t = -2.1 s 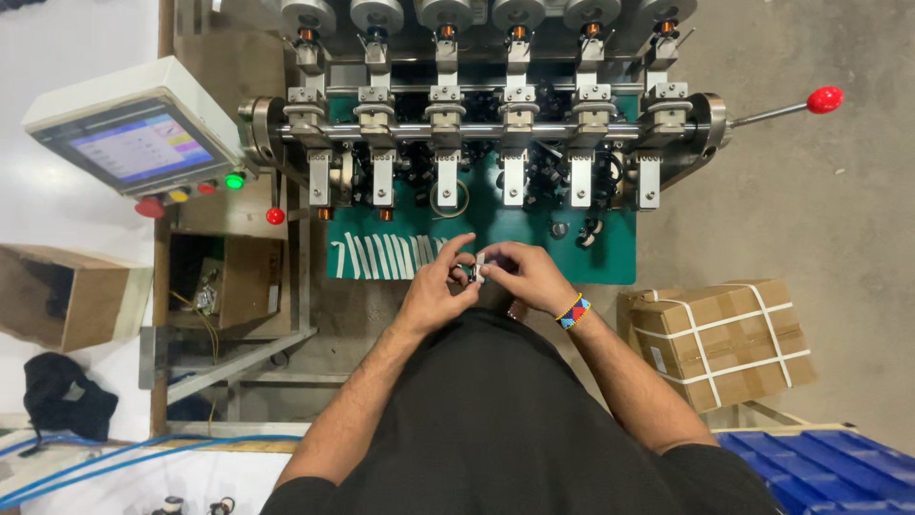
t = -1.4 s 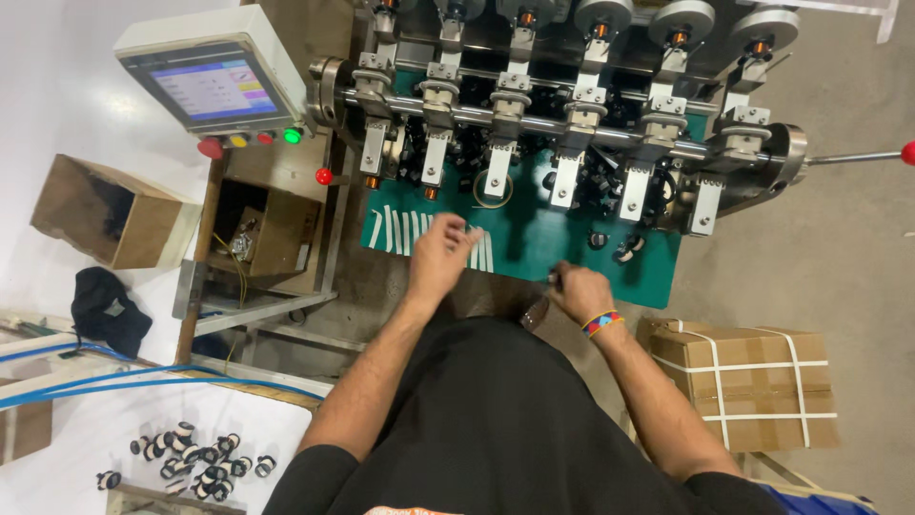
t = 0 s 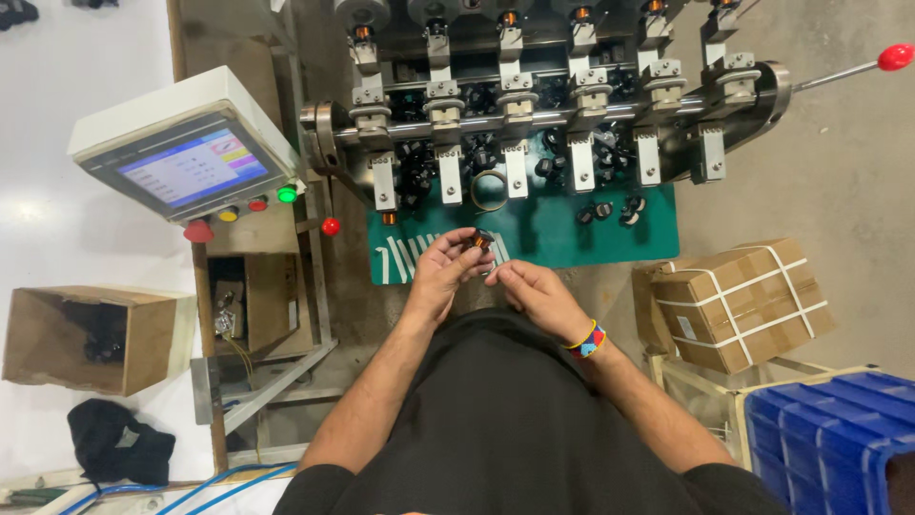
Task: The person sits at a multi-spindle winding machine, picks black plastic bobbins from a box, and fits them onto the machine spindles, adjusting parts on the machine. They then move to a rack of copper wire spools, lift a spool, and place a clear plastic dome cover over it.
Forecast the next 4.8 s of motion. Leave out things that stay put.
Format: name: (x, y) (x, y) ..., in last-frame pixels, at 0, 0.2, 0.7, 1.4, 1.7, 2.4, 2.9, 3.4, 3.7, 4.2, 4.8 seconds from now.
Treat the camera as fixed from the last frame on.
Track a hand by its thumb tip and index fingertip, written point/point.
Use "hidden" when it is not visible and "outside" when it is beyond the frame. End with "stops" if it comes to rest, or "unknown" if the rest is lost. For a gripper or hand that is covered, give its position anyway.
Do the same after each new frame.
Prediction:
copper-wound bobbin: (479, 242) (495, 235) (501, 251) (434, 278) (417, 271) (105, 423) (97, 396) (97, 396) (97, 396) (97, 396) hidden
copper-wound bobbin: (387, 217) (387, 217) (387, 217) (387, 217) (387, 217) (387, 217) (387, 217) (387, 217) (389, 219) (410, 291) (504, 279)
left hand: (473, 250)/(474, 231) (484, 243)/(486, 229) (490, 255)/(496, 248) (422, 283)/(432, 279) (418, 281)/(410, 270) (97, 406)/(82, 418) (169, 327)/(148, 328) (357, 220)/(357, 218) (410, 242)/(421, 240) (420, 302)/(422, 277) (494, 277)/(502, 259)
right hand: (505, 273)/(490, 285) (510, 276)/(502, 290) (522, 293)/(523, 301) (488, 239)/(488, 219) (485, 234)/(489, 225) (518, 282)/(520, 265) (513, 305)/(516, 293) (488, 297)/(489, 282) (406, 225)/(404, 223) (433, 261)/(447, 295) (516, 261)/(517, 266)

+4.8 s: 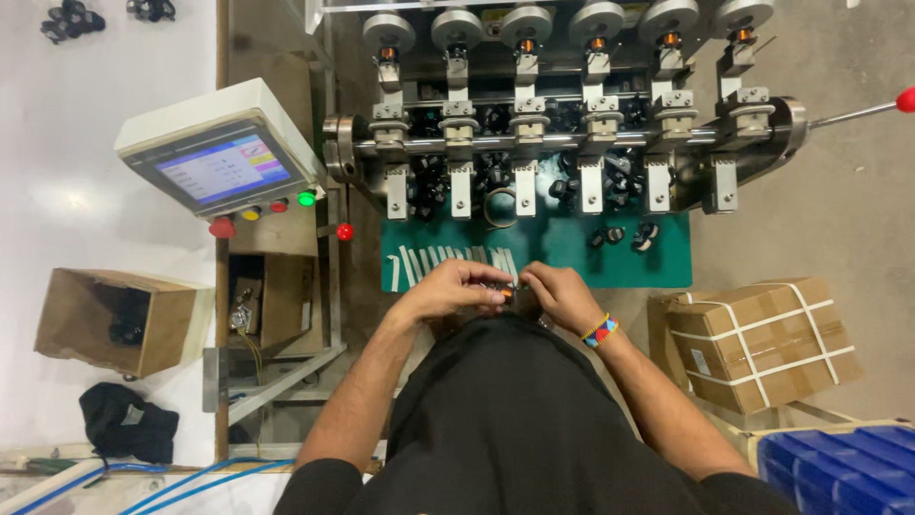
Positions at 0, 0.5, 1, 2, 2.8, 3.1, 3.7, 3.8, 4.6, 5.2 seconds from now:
copper-wound bobbin: (505, 292) (520, 258) (479, 300) (498, 285) (568, 295) (591, 300) hidden hidden hidden hidden
roll of white tape: (502, 207) (502, 207) (502, 207) (502, 207) (502, 207) (502, 207) (502, 210) (499, 210) (407, 258) (587, 274)
white tape strip: (512, 263) (510, 266) (509, 268) (505, 296) (557, 297) hidden hidden hidden hidden hidden
left hand: (498, 290)/(508, 274) (510, 271)/(502, 252) (477, 314)/(467, 295) (489, 292)/(496, 278) (551, 311)/(554, 258) (572, 299)/(546, 269) (521, 218)/(515, 213) (519, 208)/(520, 201) (414, 282)/(414, 278) (507, 233)/(473, 196)
right hand: (521, 277)/(522, 282) (514, 297)/(512, 308) (495, 246)/(497, 241) (524, 308)/(524, 303) (565, 288)/(564, 286) (585, 306)/(581, 286) (597, 292)/(596, 280) (588, 308)/(586, 297) (553, 317)/(540, 310) (587, 296)/(583, 283)

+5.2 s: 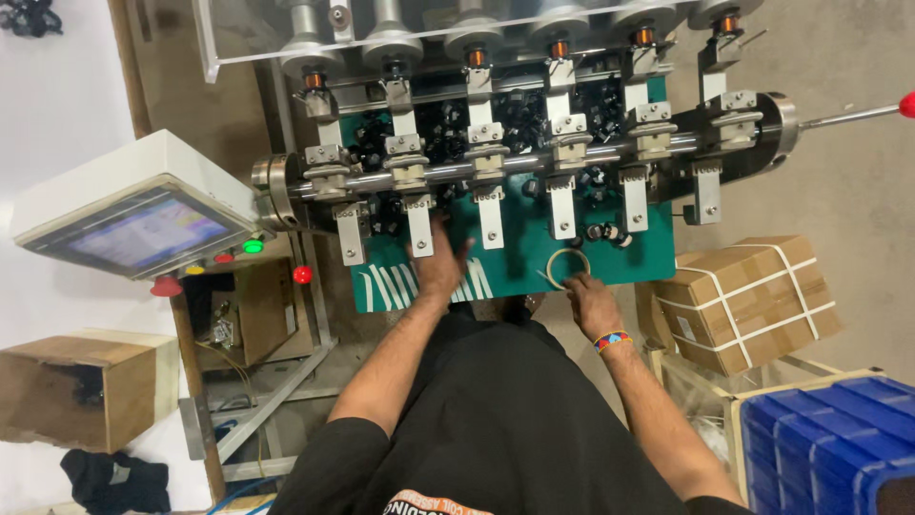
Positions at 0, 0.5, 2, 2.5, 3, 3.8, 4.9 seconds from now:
handful of black bobbins: hidden hidden hidden hidden hidden (526, 242) (501, 306)
left hand: (480, 238)/(439, 203) (458, 214)/(404, 179) (406, 134)/(381, 96) (471, 236)/(441, 193) (507, 229)/(465, 181) (552, 254)/(560, 221) (521, 282)/(527, 298)
right hand: (568, 293)/(564, 279) (566, 337)/(562, 319) (580, 386)/(576, 378) (573, 376)/(568, 368) (568, 369)/(564, 362) (584, 375)/(578, 369) (541, 306)/(535, 274)

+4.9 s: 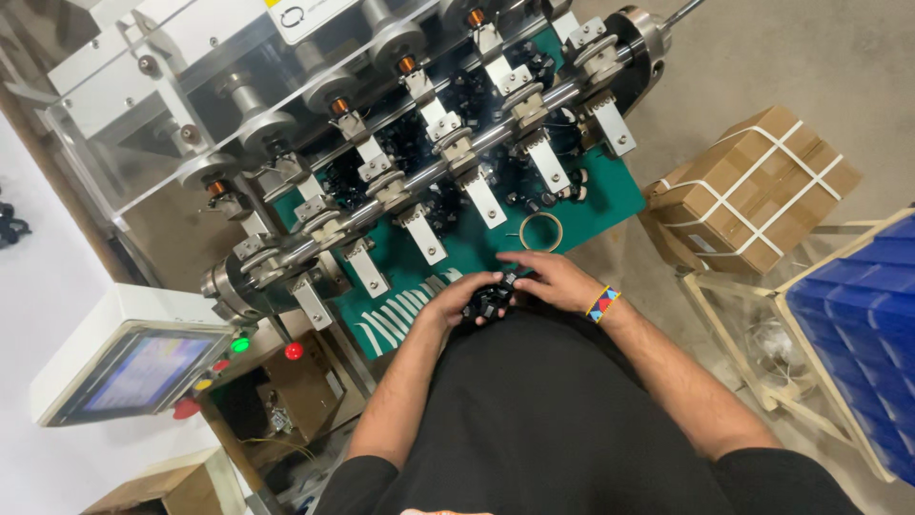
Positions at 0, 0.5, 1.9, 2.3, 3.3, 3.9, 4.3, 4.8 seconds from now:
handful of black bobbins: (489, 299) (486, 296) (534, 283) (533, 272) hidden hidden (472, 332) (466, 322)
black plastic bobbin: hidden (506, 277) (614, 167) (620, 161) stops
black plastic bobbin: hidden hidden hidden (557, 237) (558, 196) stops
black plastic bobbin: hidden hidden hidden hidden (525, 253) (503, 256) (498, 229) (497, 232)
left hand: (497, 270)/(511, 282) (489, 261)/(512, 272) (530, 254)/(533, 256) (525, 234)/(531, 240) (526, 267)/(501, 236) (509, 272)/(489, 244) (469, 301)/(472, 292) (465, 273)/(480, 293)
right hand: (520, 285)/(503, 257) (505, 284)/(506, 266) (608, 155)/(590, 169) (554, 235)/(543, 230) (525, 257)/(515, 239) (507, 249)/(500, 250) (508, 210)/(494, 223) (484, 293)/(468, 286)

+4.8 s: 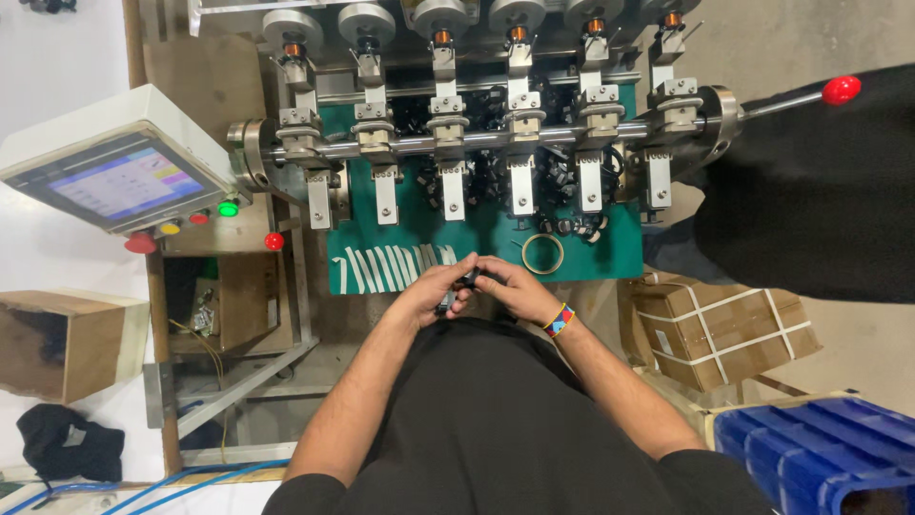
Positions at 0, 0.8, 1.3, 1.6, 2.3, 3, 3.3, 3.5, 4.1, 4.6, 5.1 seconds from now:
roll of white tape: (542, 253) (542, 253) (542, 253) (542, 253) (542, 253) (542, 253) (542, 253) (542, 253) (529, 269) (541, 321) (549, 303)
black plastic bobbin: (470, 275) (456, 230) stops
black plastic bobbin: hidden (402, 274) (397, 251) (391, 235) stops
black plastic bobbin: hidden hidden hidden hidden (432, 223) (318, 259) (318, 249) (319, 241) (328, 244) stops
left hand: (467, 257)/(471, 282) (429, 283)/(421, 255) (405, 285)/(390, 263) (400, 307)/(393, 293) (388, 311)/(384, 296) (353, 274)/(335, 243) (352, 259)/(351, 242) (349, 249)/(356, 240) (440, 295)/(439, 286) (542, 317)/(530, 303) (551, 241)/(551, 238)
right hand: (477, 280)/(464, 269) (467, 234)/(462, 237) (421, 251)/(417, 253) (418, 237)/(415, 242) (439, 223)/(452, 213) (372, 258)/(371, 255) (367, 244)/(367, 239) (358, 241)/(358, 239) (514, 282)/(518, 264) (538, 331)/(538, 319) (548, 283)/(536, 301)

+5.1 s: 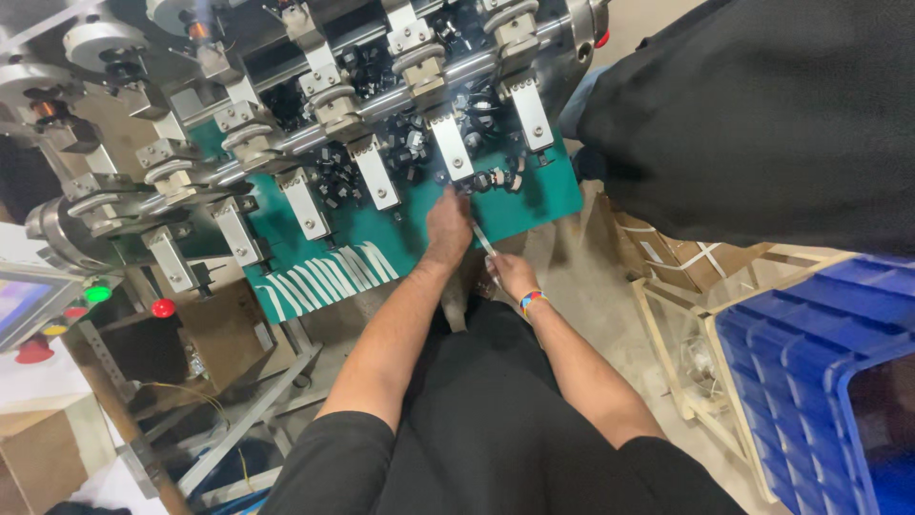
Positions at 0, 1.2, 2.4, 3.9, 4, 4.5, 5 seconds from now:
roll of white tape: (490, 260) (470, 293) (468, 280) (449, 291) (448, 283) (435, 296) (426, 287)
white tape strip: hidden (460, 280) (454, 233) stops
white tape strip: hidden hidden hidden (437, 265) (435, 254) (428, 245) (428, 245)
left hand: (470, 195)/(468, 192) (472, 285)/(459, 269) (445, 224)/(436, 212) (429, 229)/(424, 229) (426, 218)/(423, 215) (440, 283)/(425, 272) (416, 247)/(398, 224)
right hand: (485, 239)/(480, 260) (446, 295)/(450, 283) (453, 248)/(449, 271) (446, 277)/(437, 296) (444, 266)/(439, 286) (421, 299)/(429, 308) (415, 277)/(415, 289)

